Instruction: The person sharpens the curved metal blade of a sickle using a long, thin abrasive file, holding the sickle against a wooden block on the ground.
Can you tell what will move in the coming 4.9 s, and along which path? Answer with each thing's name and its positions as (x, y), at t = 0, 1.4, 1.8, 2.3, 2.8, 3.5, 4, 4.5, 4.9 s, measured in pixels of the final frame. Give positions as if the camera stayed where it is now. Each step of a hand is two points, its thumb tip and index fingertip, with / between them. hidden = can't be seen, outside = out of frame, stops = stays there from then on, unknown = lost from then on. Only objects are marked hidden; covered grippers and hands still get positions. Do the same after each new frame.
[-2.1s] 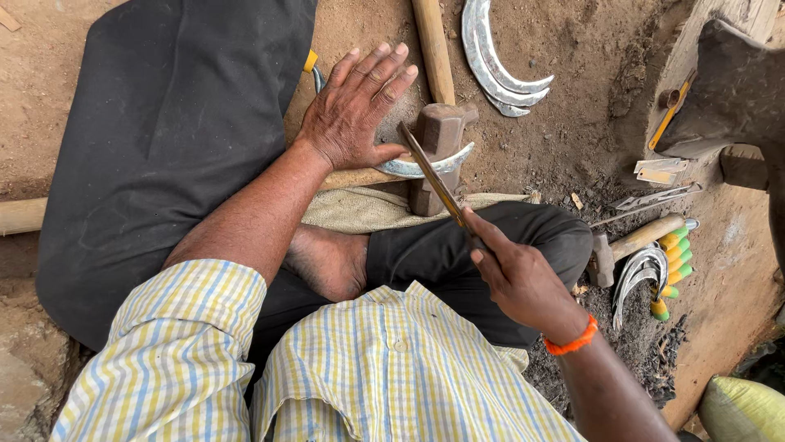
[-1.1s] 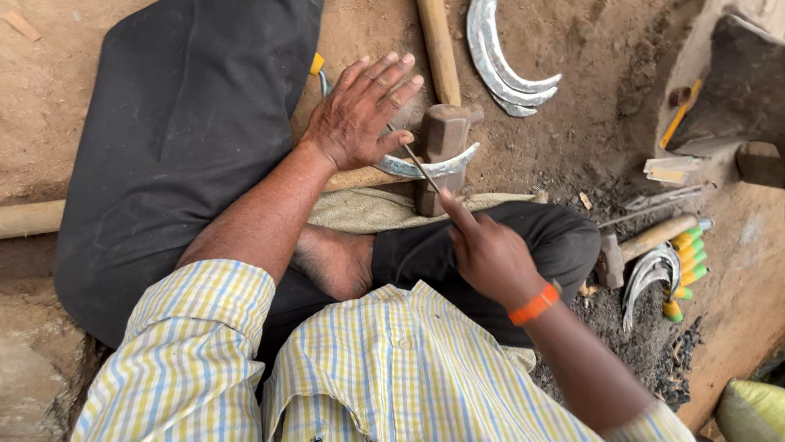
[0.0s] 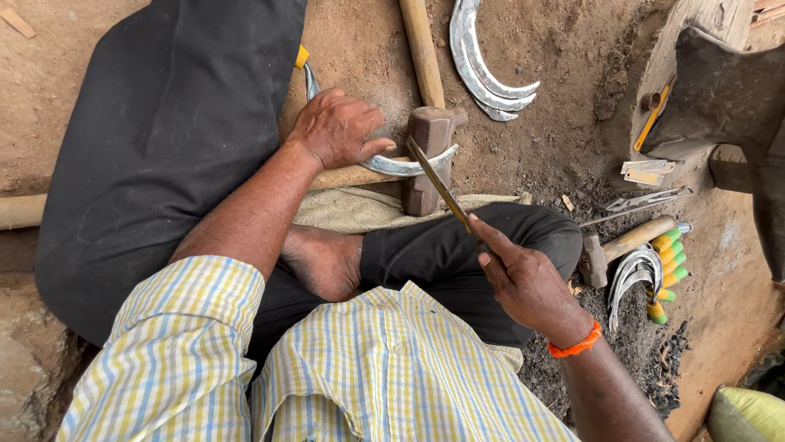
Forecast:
long thin metal file: (444, 193) (443, 185) (425, 202) (405, 172) (422, 160) (425, 204) (421, 199) (429, 195) (427, 204)
left hand: (390, 149)/(366, 130) (383, 153)/(355, 134) (387, 159)/(391, 98) (399, 143)/(401, 88) (395, 154)/(401, 79) (396, 160)/(404, 87) (398, 142)/(401, 83) stops
right hand: (481, 257)/(477, 219) (469, 258)/(473, 212) (456, 268)/(453, 223) (428, 230)/(425, 187) (452, 223)/(448, 177) (449, 274)/(449, 224) (445, 261)/(439, 217) (462, 253)/(459, 208) (455, 270)/(454, 220)

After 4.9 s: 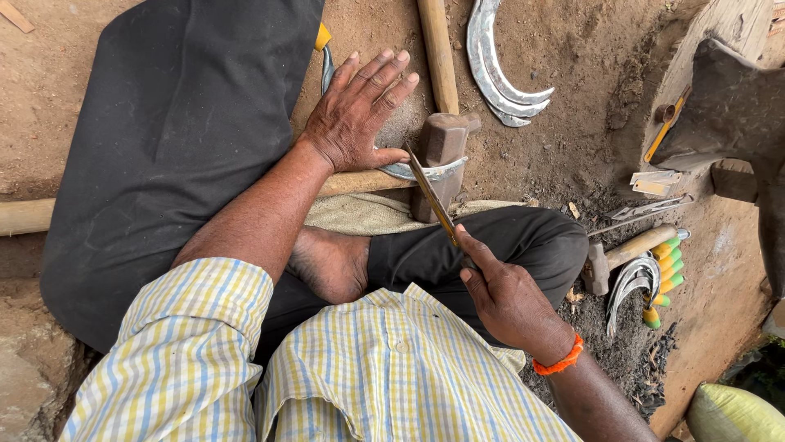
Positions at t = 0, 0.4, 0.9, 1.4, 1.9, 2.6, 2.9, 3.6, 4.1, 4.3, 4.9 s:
long thin metal file: (437, 206) (418, 172) (435, 161) (442, 206) (435, 195) (446, 205) (423, 164) (445, 195) (436, 197) (424, 172) (449, 182)
left hand: (407, 162)/(413, 79) (410, 143)/(414, 78) (409, 153)/(411, 75) (405, 157)/(415, 78) (412, 148)/(415, 83) (409, 159)/(421, 78) (418, 152)/(423, 83) (409, 161)/(417, 76) (411, 160)/(418, 83) (416, 151)/(420, 81) (412, 160)/(416, 74)
right hand: (463, 275)/(463, 224) (435, 228)/(433, 182) (462, 235)/(459, 189) (467, 271)/(465, 220) (458, 251)/(452, 207) (472, 270)/(471, 221) (438, 216)/(436, 173) (471, 262)/(471, 214) (462, 259)/(458, 215) (446, 229)/(444, 186) (478, 250)/(477, 202)

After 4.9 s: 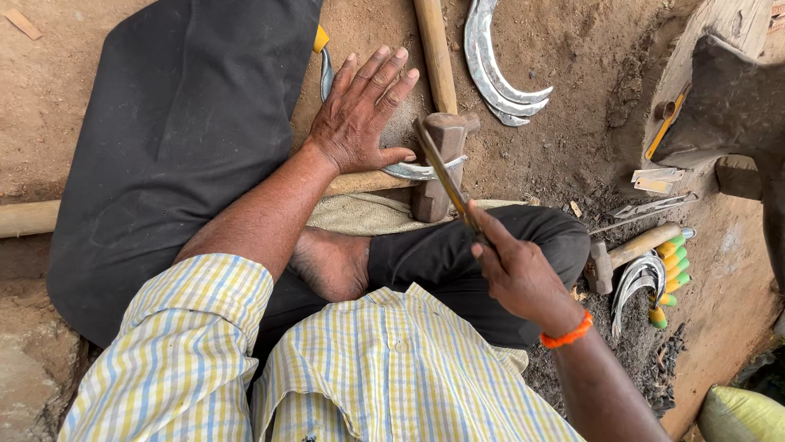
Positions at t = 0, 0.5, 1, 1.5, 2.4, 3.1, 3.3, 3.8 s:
long thin metal file: (446, 179) (440, 204) (441, 203) (435, 171) (433, 201) (437, 205) (437, 206) (425, 193)
left hand: (410, 159)/(412, 74) (410, 162)/(413, 72) (415, 146)/(416, 78) (405, 159)/(409, 78) (405, 143)/(406, 79) (402, 163)/(410, 80) (405, 160)/(414, 84) (402, 143)/(407, 82)
right hand: (476, 246)/(475, 198) (466, 276)/(465, 224) (462, 261)/(459, 213) (467, 240)/(465, 195) (455, 256)/(450, 211) (465, 272)/(461, 220) (459, 269)/(458, 217) (449, 255)/(443, 206)

